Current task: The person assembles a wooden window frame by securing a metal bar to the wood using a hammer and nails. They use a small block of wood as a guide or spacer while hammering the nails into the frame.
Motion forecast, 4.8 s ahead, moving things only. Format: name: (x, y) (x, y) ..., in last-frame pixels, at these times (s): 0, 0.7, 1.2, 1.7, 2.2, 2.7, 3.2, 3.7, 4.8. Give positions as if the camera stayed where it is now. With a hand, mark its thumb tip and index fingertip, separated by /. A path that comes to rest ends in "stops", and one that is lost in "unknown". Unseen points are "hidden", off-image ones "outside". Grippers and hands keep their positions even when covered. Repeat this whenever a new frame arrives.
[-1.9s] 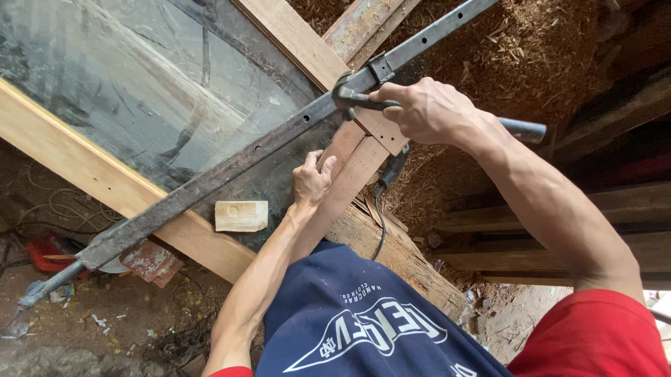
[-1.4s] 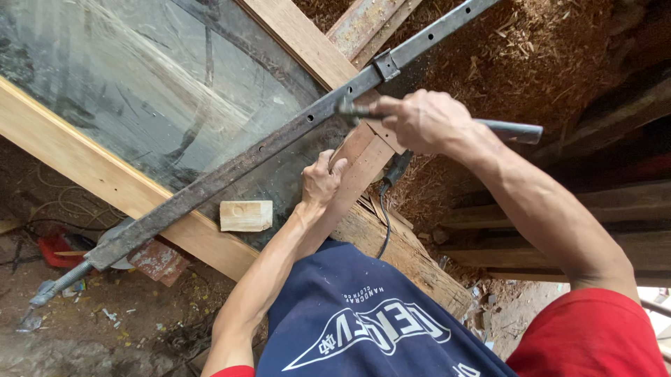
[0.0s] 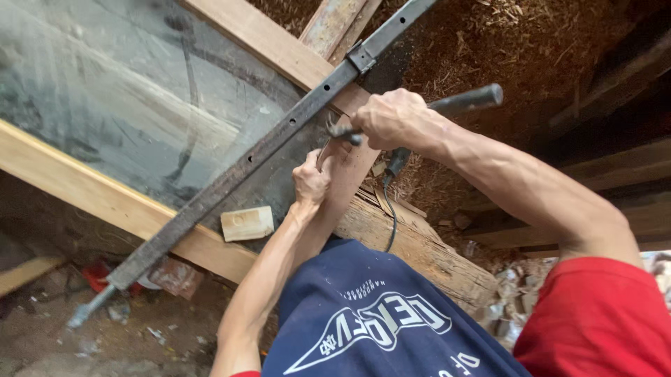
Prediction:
claw hammer: (404, 115) (395, 119) (392, 117) (390, 123) (380, 166) (413, 240) (445, 184) (419, 119) (416, 127)
flat reddish wood piece: (335, 150) (339, 149) (339, 150) (333, 155) (323, 165) (323, 170) (347, 144) (343, 141) (337, 140)
left hand: (331, 158)/(322, 150) (332, 163)/(320, 155) (330, 162)/(318, 153) (327, 161)/(315, 152) (317, 161)/(304, 154) (321, 184)/(304, 175) (340, 155)/(330, 149) (339, 156)/(329, 146) (335, 153)/(324, 146)
right hand: (376, 120)/(362, 119) (359, 109)/(346, 108) (363, 122)/(346, 114) (361, 119)/(346, 116) (360, 163)/(362, 156) (402, 237)/(406, 233) (435, 174)/(432, 169) (373, 112)/(361, 101) (378, 123)/(378, 119)

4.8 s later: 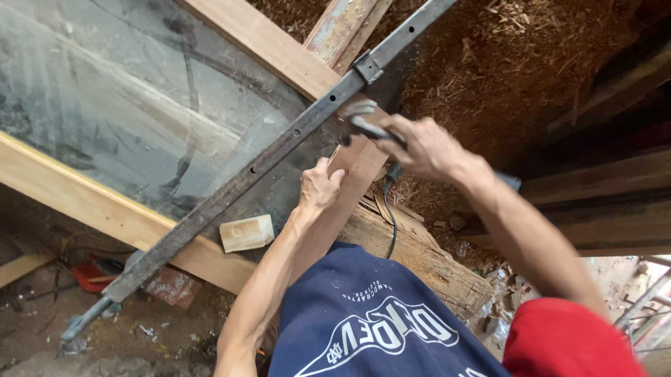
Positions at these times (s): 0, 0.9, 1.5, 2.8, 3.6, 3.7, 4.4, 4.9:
claw hammer: (425, 150) (480, 293) (504, 336) (464, 245) (437, 226) (439, 227) (490, 313) (472, 304)
flat reddish wood piece: (344, 159) (434, 274) (458, 317) (463, 312) stops
long metal bar clamp: (253, 171) (253, 171) (253, 171) (253, 171) (253, 171) (253, 171) (253, 171) (265, 135)
left hand: (341, 170)/(331, 162) (392, 275)/(383, 260) (343, 225)/(359, 192) (369, 199)/(357, 171) (368, 197)/(358, 168) (369, 197)/(358, 168) (362, 208)/(349, 186) (226, 220)/(208, 211)
right hand: (386, 145)/(386, 140) (416, 260)/(426, 262) (444, 304)/(450, 309) (424, 207)/(412, 199) (415, 196)/(402, 190) (418, 196)/(404, 190) (464, 284)/(475, 273) (462, 275)/(471, 270)

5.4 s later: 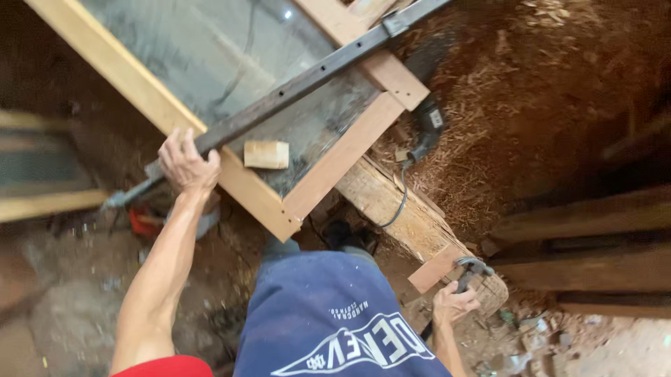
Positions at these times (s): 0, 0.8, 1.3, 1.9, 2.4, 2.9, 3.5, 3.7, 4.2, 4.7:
claw hammer: (453, 296) (303, 289) stops
small pale wood block: (266, 155) (266, 155) (266, 155) (266, 155) (227, 115) (241, 111) (243, 238) (250, 233) (240, 219) (247, 200)
long metal bar clamp: (280, 95) (264, 72) (271, 84) (291, 111) (286, 110) (294, 104) (303, 103) (298, 109) (302, 105) (302, 104)
left hand: (209, 154)/(189, 130) (198, 138)/(187, 122) (223, 157)/(212, 137) (233, 185)/(222, 165) (220, 188)/(221, 161) (242, 191)/(233, 159) (240, 184)/(237, 159) (235, 173)/(236, 161) (232, 168)/(236, 161) (245, 193)/(233, 156)
right hand: (453, 280)/(469, 286) (322, 269)/(330, 271) (182, 192)/(214, 188) (178, 212)/(204, 206) (246, 133)/(254, 110) (229, 111)/(247, 95) (268, 250)/(277, 243) (271, 244)/(266, 229) (236, 217)/(250, 209) (240, 190)/(249, 186)

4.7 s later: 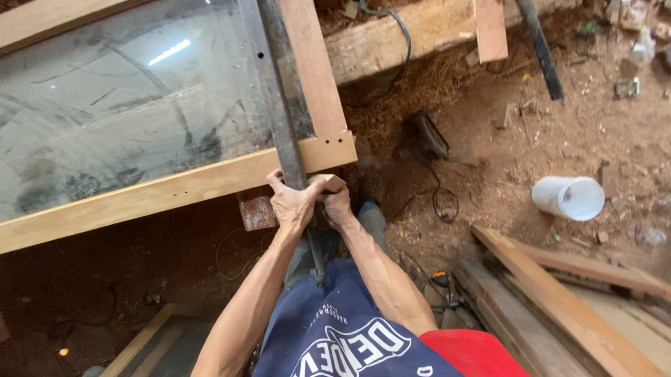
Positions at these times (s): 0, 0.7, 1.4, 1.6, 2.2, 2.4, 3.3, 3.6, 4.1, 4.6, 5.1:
small pale wood block: (329, 183) (339, 168) (317, 145) (317, 145) (317, 145) (317, 145) (340, 175) (328, 175) (323, 176) (319, 176) (314, 173)
long metal bar clamp: (262, 55) (264, 52) (260, 59) (257, 56) (256, 40) (259, 43) (256, 44) (268, 61) (258, 48) (264, 52) (268, 50)
left hand: (322, 178)/(280, 172) (317, 174)/(278, 167) (310, 184)/(280, 171) (308, 181)/(280, 169) (304, 167)/(277, 154) (304, 170)/(279, 158) (292, 160)/(280, 159) (296, 162)/(281, 160) (327, 175)/(275, 164) (326, 178)/(274, 168) (321, 178)/(270, 165)
right hand: (315, 192)/(315, 182) (334, 175)/(341, 162) (344, 227)/(337, 232) (390, 249)/(389, 241) (344, 246)/(365, 222) (310, 299)/(300, 279) (341, 184)/(353, 163) (333, 185)/(336, 169) (333, 178)/(339, 168) (325, 181)/(329, 173) (322, 177)/(313, 169)

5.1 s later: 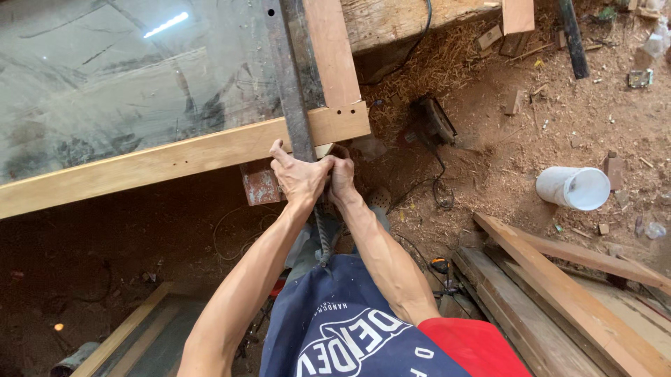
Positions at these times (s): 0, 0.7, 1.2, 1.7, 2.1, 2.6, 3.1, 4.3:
long metal bar clamp: (273, 15) (265, 19) (270, 19) (281, 9) outside outside stops
left hand: (328, 157)/(276, 142) (325, 148)/(269, 140) (321, 151)/(270, 140) (327, 147)/(275, 134) (318, 140)/(271, 132) (323, 140)/(268, 127) (323, 139)/(268, 124) (319, 133)/(272, 123)
right hand: (329, 156)/(320, 147) (320, 160)/(316, 155) (324, 162)/(314, 157) (322, 245)/(321, 227) (292, 294)/(278, 273) (285, 271)/(273, 247) (355, 245)/(362, 212) (368, 241)/(352, 228)

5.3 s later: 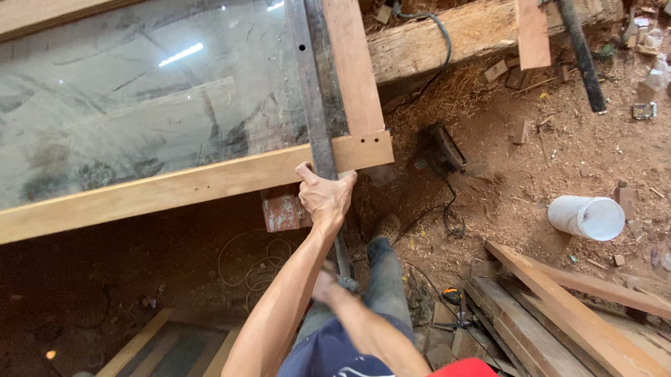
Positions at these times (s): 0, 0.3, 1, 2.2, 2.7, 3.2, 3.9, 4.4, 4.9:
long metal bar clamp: (303, 48) (305, 62) (301, 58) (305, 53) (307, 57) (309, 64) (303, 70) (293, 81) (307, 71)
left hand: (348, 176)/(307, 168) (346, 171)/(306, 172) (327, 161)/(302, 170) (340, 175)/(300, 166) (343, 177)/(301, 171) (340, 183)/(306, 175) (339, 184)/(303, 178) (335, 185)/(300, 179) (342, 184)/(307, 172)
right hand: (297, 270)/(300, 259) (281, 295)/(254, 309) (404, 286)/(397, 273) (341, 254)/(349, 248) (293, 288)/(283, 291) (274, 301)/(265, 313) (342, 300)/(351, 306) (365, 291)/(357, 272) (396, 262)/(388, 253)

